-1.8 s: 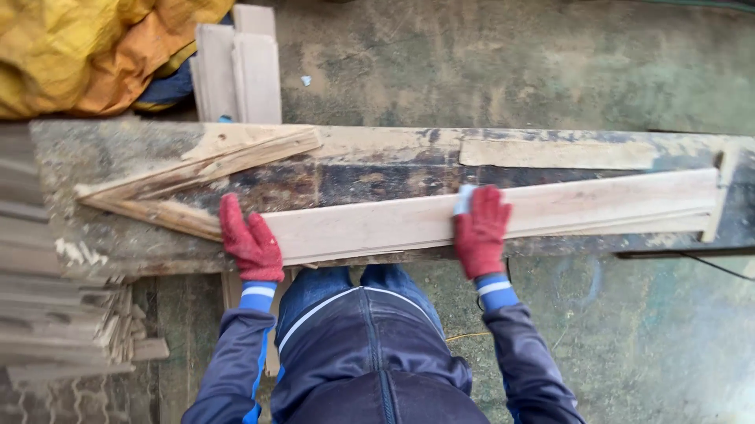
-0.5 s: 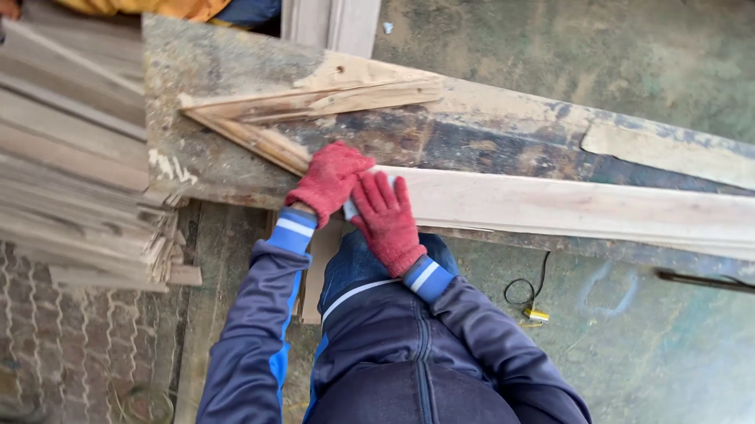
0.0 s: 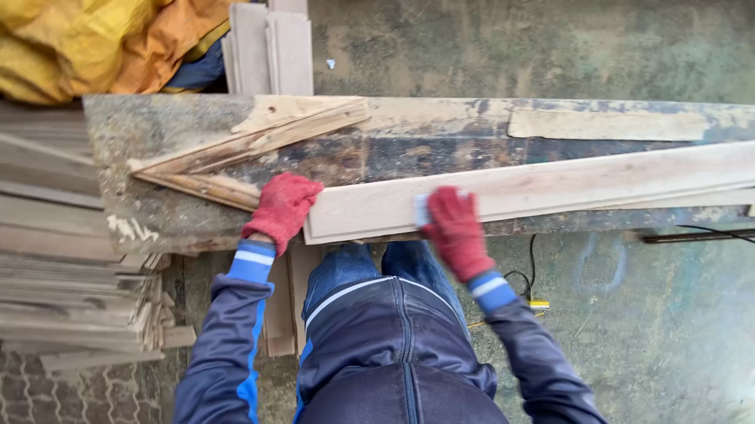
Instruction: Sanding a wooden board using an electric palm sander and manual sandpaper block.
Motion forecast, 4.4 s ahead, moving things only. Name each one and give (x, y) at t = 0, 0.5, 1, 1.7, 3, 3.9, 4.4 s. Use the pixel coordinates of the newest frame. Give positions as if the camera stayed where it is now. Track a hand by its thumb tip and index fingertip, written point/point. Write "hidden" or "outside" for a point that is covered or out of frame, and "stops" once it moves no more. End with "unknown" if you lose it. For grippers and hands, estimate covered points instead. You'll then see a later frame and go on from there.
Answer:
pale blue sandpaper block: (427, 210) (589, 158) (593, 147) (639, 145) (609, 121) (527, 146) (556, 148)
long pale board with reddish grain: (543, 188) (564, 153) (552, 148) (548, 150) (538, 148) (520, 147) (513, 150)
left hand: (312, 199)/(319, 189) (320, 168)/(320, 158) (507, 121)/(491, 129) (493, 130)/(477, 139) (492, 121)/(480, 128) (496, 117)/(485, 94) (489, 124)/(465, 93)
right hand: (420, 223)/(426, 193) (575, 178)/(590, 148) (588, 159)/(595, 131) (630, 154)/(639, 131) (593, 141)/(605, 109) (528, 163)/(532, 131) (563, 159)/(567, 128)

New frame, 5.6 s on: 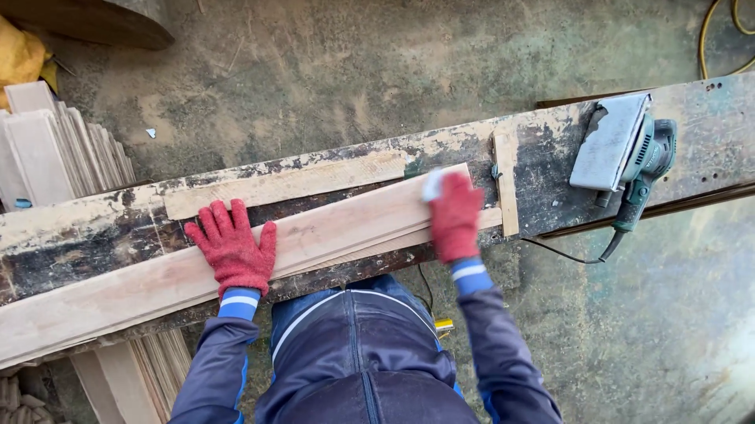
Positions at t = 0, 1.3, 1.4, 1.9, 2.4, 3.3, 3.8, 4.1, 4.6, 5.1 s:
pale blue sandpaper block: (435, 186) (411, 212) (433, 204) (408, 211) (388, 219) (385, 223) (385, 232) (391, 242) (175, 304) (186, 290)
long pale board with reddish grain: (206, 265) (212, 269) (201, 274) (207, 277) (207, 280) (195, 283) (217, 269) (220, 283) (202, 289) (175, 286)
left hand: (274, 224)/(235, 201) (276, 227)/(240, 203) (274, 227)/(239, 204) (276, 229)/(240, 208) (274, 230)/(238, 209) (269, 233)/(233, 211) (269, 232)/(231, 208) (132, 266)/(88, 253) (113, 274)/(76, 261) (104, 272)/(70, 258)
right hand: (422, 203)/(435, 179) (404, 228)/(406, 199) (430, 221)/(433, 192) (401, 231)/(404, 201) (389, 235)/(387, 208) (384, 239)/(381, 215) (385, 250)/(383, 223) (389, 260)/(387, 234) (187, 316)/(168, 296) (194, 304)/(183, 283)

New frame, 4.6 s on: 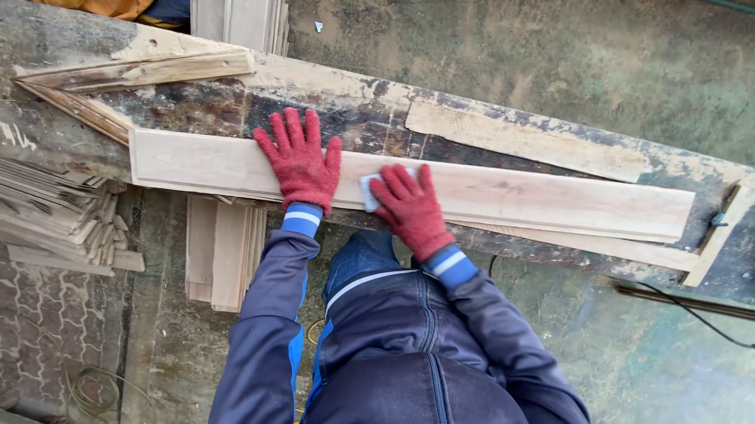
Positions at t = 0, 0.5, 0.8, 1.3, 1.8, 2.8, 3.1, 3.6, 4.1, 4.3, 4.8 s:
pale blue sandpaper block: (374, 192) (386, 181) (440, 183) (526, 187) (657, 190) (598, 170) (679, 169) (666, 197) (691, 180) (697, 162) (668, 184)
long pale board with reddish grain: (407, 188) (385, 175) (383, 175) (383, 173) (413, 172) (417, 174) (419, 174) (422, 161) (421, 162) (412, 165) (405, 162)
left hand: (338, 140)/(310, 114) (334, 135)/(305, 109) (330, 135)/(298, 108) (428, 140)/(417, 110) (462, 145)/(447, 115) (459, 147)/(439, 117) (457, 146)/(439, 116) (456, 142)/(440, 111) stops
right hand: (377, 208)/(375, 182) (388, 200)/(389, 176) (433, 201)/(436, 174) (509, 204)/(516, 179) (618, 207)/(628, 183) (562, 189)/(575, 163) (641, 173)/(664, 160) (631, 196)/(641, 198) (649, 178)/(655, 182) (653, 168)/(661, 169) (650, 195)/(669, 173)

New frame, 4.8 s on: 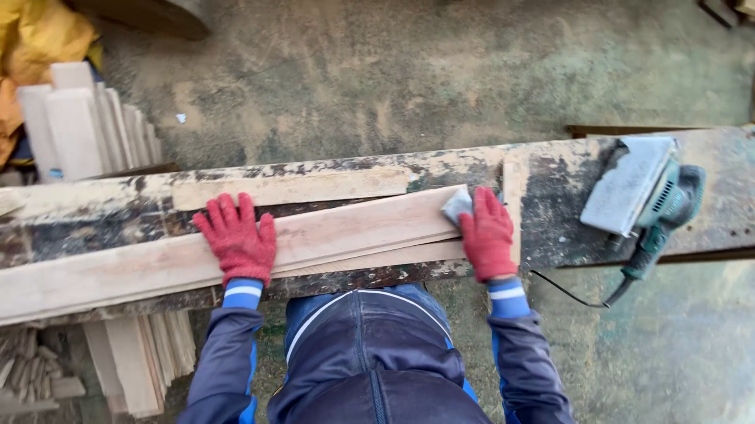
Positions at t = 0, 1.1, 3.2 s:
pale blue sandpaper block: (458, 206) (442, 211) (517, 153)
long pale board with reddish grain: (206, 259) (204, 259) (222, 321)
left hand: (269, 217)/(243, 196) (277, 217)/(250, 196) outside
right hand: (466, 213)/(479, 188) (431, 220)/(453, 199) (441, 217)/(435, 231)

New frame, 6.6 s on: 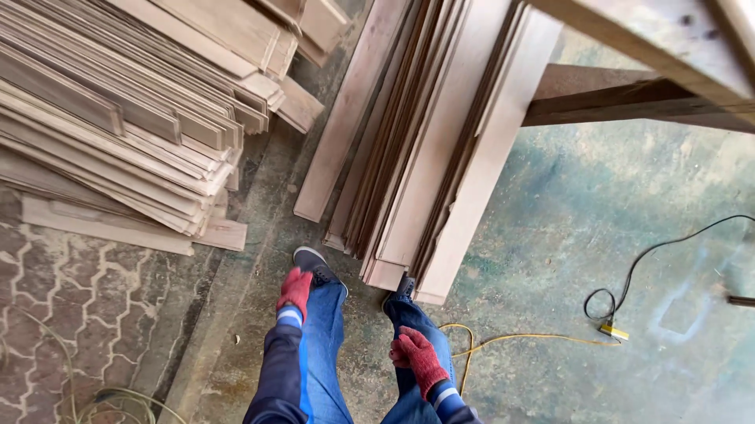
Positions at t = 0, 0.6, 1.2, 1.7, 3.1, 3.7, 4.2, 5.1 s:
left hand: (310, 273)/(303, 269) (341, 290)/(332, 285) (448, 297)/(443, 294) (580, 258)/(565, 248) outside outside outside outside
right hand: (405, 336)/(402, 329) (488, 383)/(484, 377) outside (604, 399)/(590, 396) outside outside outside outside

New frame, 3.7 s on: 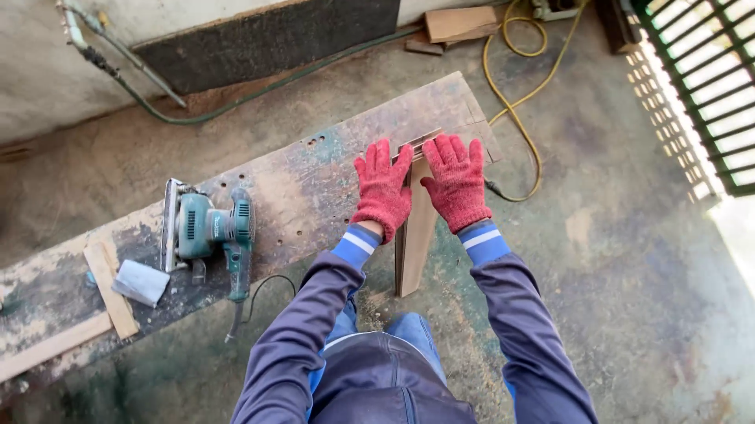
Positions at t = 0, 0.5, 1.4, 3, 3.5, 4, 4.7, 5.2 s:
long pale grooved board: (415, 218) (391, 280) outside outside outside outside outside outside
teal electric palm sander: (206, 227) (206, 227) (206, 227) (206, 227) (206, 227) (206, 227) (167, 221) hidden
left hand: (406, 189)/(408, 146) (398, 292)/(401, 286) outside unknown
right hand: (425, 184)/(427, 141) (404, 268)/(417, 251) (139, 421)/(142, 391) (49, 293)/(70, 271) (3, 303)/(29, 275) (73, 275)/(82, 261) (214, 242)/(215, 246) unknown

